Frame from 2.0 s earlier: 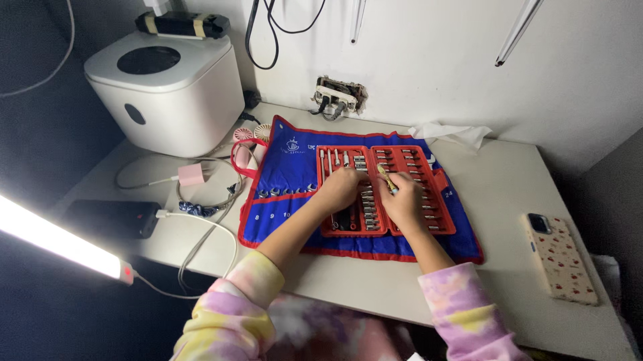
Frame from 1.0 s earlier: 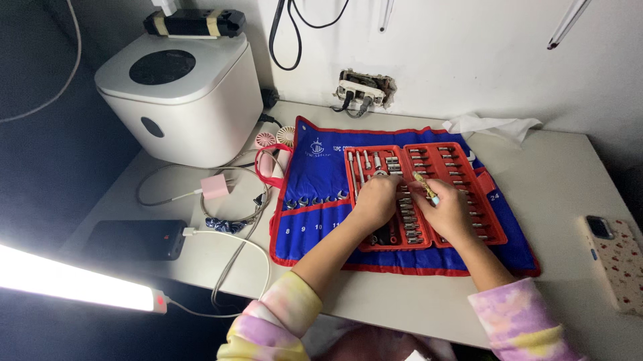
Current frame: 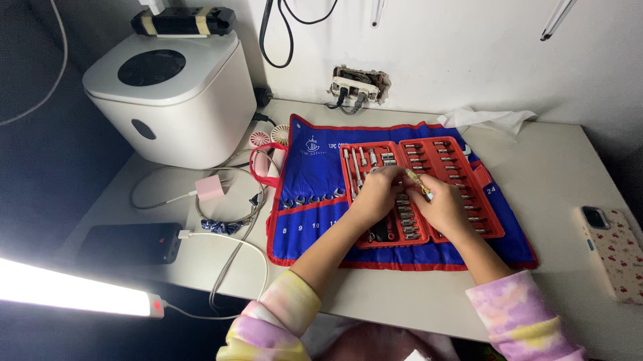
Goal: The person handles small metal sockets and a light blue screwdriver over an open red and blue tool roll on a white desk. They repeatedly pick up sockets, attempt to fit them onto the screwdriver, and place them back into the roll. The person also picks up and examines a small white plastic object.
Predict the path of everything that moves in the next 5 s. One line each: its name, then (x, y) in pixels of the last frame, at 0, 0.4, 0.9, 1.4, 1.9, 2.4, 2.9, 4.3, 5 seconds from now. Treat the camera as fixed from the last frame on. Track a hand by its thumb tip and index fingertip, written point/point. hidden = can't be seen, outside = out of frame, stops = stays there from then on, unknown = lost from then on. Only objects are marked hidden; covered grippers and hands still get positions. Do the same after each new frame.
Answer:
small yellow and light blue brush-like tool: (419, 183) (431, 182) (432, 186) (438, 178) (440, 169) (424, 183) stops
left hand: (399, 188)/(406, 174) (399, 172)/(399, 160) (403, 193)/(408, 187) (394, 176)/(406, 168) (394, 174)/(406, 167) (394, 176)/(404, 170) (395, 180)/(405, 173) (400, 184)/(410, 178) (400, 185)/(412, 179)
right hand: (409, 191)/(410, 181) (413, 186)/(417, 176) (413, 192)/(414, 182) (434, 180)/(428, 182) (440, 176)/(437, 166) (425, 182)/(418, 172) (416, 187)/(427, 189) (420, 183)/(432, 188) (420, 183)/(431, 188)

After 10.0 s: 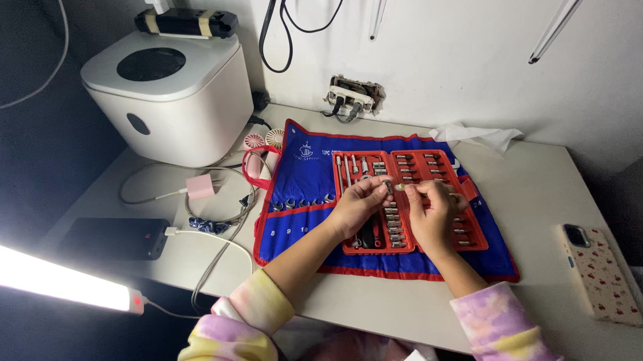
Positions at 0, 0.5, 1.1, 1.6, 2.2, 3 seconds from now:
right hand: (406, 188)/(413, 193) (399, 191)/(407, 197) (394, 196)/(404, 200) (402, 188)/(412, 194) stops

